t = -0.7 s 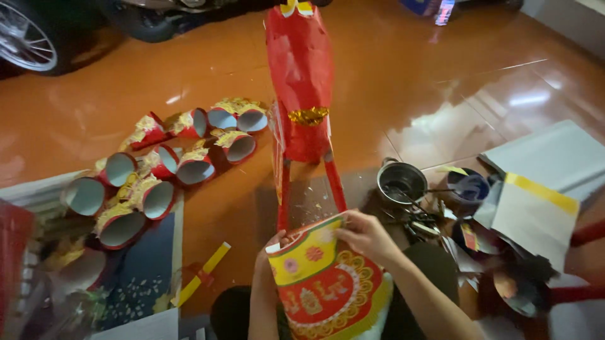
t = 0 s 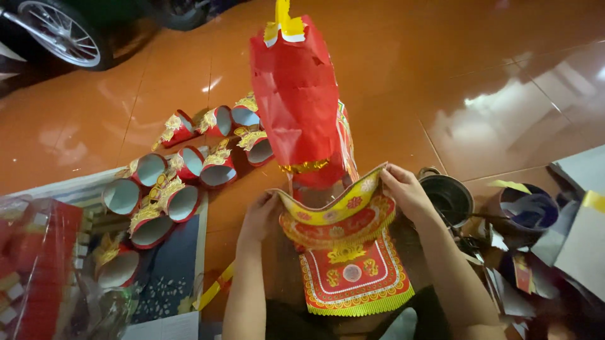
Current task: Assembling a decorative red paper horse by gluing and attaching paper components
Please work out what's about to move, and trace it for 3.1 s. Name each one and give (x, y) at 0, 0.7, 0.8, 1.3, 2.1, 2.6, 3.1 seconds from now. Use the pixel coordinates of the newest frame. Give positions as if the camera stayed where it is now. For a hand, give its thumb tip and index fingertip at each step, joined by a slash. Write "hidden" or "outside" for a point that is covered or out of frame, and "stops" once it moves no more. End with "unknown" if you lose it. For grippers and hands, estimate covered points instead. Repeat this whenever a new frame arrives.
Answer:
curved red and yellow patterned paper bib: (336, 219) (328, 198) (327, 198) (333, 194) (310, 197) (299, 190) (316, 188)
left hand: (281, 200)/(280, 194) (265, 176)/(272, 178) (268, 174)/(275, 176) (274, 151)/(282, 151) (282, 147)/(286, 145) (284, 139)/(286, 142) (265, 145)/(273, 138)
right hand: (380, 172)/(377, 178) (373, 156)/(374, 164) (376, 160)/(373, 165) (364, 143)/(360, 146) (340, 139)/(337, 143) (346, 136)/(341, 138) (359, 122)/(351, 118)

